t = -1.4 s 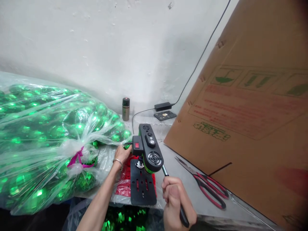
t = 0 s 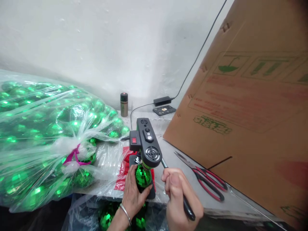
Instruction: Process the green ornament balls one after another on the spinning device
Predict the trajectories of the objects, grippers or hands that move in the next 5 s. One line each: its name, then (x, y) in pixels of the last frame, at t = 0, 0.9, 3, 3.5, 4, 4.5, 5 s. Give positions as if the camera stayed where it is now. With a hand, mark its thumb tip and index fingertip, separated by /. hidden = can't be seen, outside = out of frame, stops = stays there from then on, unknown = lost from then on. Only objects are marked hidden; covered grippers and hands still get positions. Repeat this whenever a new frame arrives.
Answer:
green faceted ornament ball: hidden hidden hidden (115, 135) (125, 163) (138, 173) (144, 176)
right hand: (172, 173)/(163, 190) (170, 182)/(160, 197) unknown

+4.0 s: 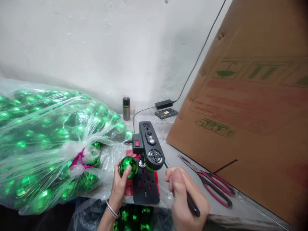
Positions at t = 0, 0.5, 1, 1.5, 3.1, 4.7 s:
green faceted ornament ball: (128, 167) (141, 178) (147, 181) stops
metal press lever with black grip: (183, 191) (182, 194) (184, 193) (180, 199) (179, 198) (181, 187)
left hand: (130, 168)/(125, 163) (146, 185)/(134, 170) (150, 188)/(141, 170) (151, 189)/(141, 170) (151, 190)/(141, 171) (152, 194)/(142, 171)
right hand: (174, 171)/(164, 189) (173, 174)/(165, 192) (174, 172)/(165, 189) (174, 184)/(163, 199) (172, 187)/(165, 201) (176, 168)/(169, 189)

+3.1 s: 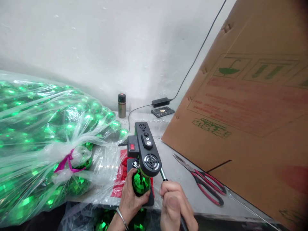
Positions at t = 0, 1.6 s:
metal press lever with black grip: (175, 204) (179, 195)
right hand: (168, 192)/(160, 208) (174, 173)/(165, 195)

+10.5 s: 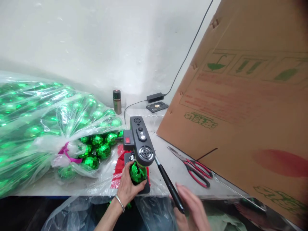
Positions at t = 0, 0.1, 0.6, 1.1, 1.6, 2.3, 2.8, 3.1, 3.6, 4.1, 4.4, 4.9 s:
green faceted ornament ball: (138, 173) (138, 173) (139, 175) (139, 175) (139, 175) (141, 174) (140, 173) (133, 193) hidden hidden hidden hidden
green faceted ornament ball: (104, 151) (104, 151) (104, 151) (104, 151) (104, 151) (104, 151) (104, 151) (104, 151) (104, 151) (121, 169) (133, 172) (139, 174)
left hand: (142, 180)/(133, 162) (142, 181)/(133, 163) (143, 183)/(133, 165) (143, 184)/(133, 165) (143, 183)/(133, 165) (144, 184)/(135, 164) (144, 183)/(135, 162) (139, 203)/(128, 183) (108, 152)/(105, 141) (120, 167)/(116, 159) (135, 179)/(126, 162) (142, 180)/(133, 163)
right hand: (175, 204)/(172, 189) (169, 201)/(173, 182) (164, 183)/(156, 195) stops

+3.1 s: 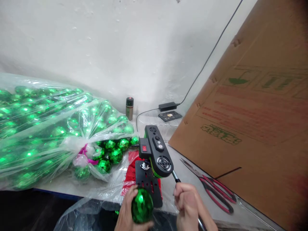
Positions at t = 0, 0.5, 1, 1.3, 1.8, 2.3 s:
green faceted ornament ball: (116, 156) (116, 156) (132, 176) (143, 182) (149, 185) (149, 186)
left hand: (148, 218)/(137, 192) (119, 157)/(116, 146) (132, 174)/(126, 165) (145, 190)/(137, 170) (152, 192)/(143, 172) (152, 195)/(144, 173)

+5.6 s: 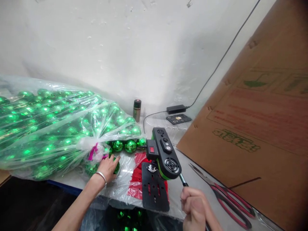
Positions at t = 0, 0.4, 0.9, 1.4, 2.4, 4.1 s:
green faceted ornament ball: (113, 166) (129, 162) (153, 180) (159, 185) (158, 185) (135, 204)
metal press lever with black grip: (196, 209) (200, 210) (204, 206) (204, 209) (197, 214) hidden
left hand: (110, 175)/(119, 159) (120, 156)/(122, 154) (151, 187)/(140, 170) (157, 197)/(150, 174) (158, 198)/(151, 175) (135, 204)/(132, 184)
right hand: (191, 196)/(185, 217) (191, 192)/(184, 211) (194, 188)/(186, 205) (194, 189)/(185, 207) (194, 202)/(182, 218) unknown

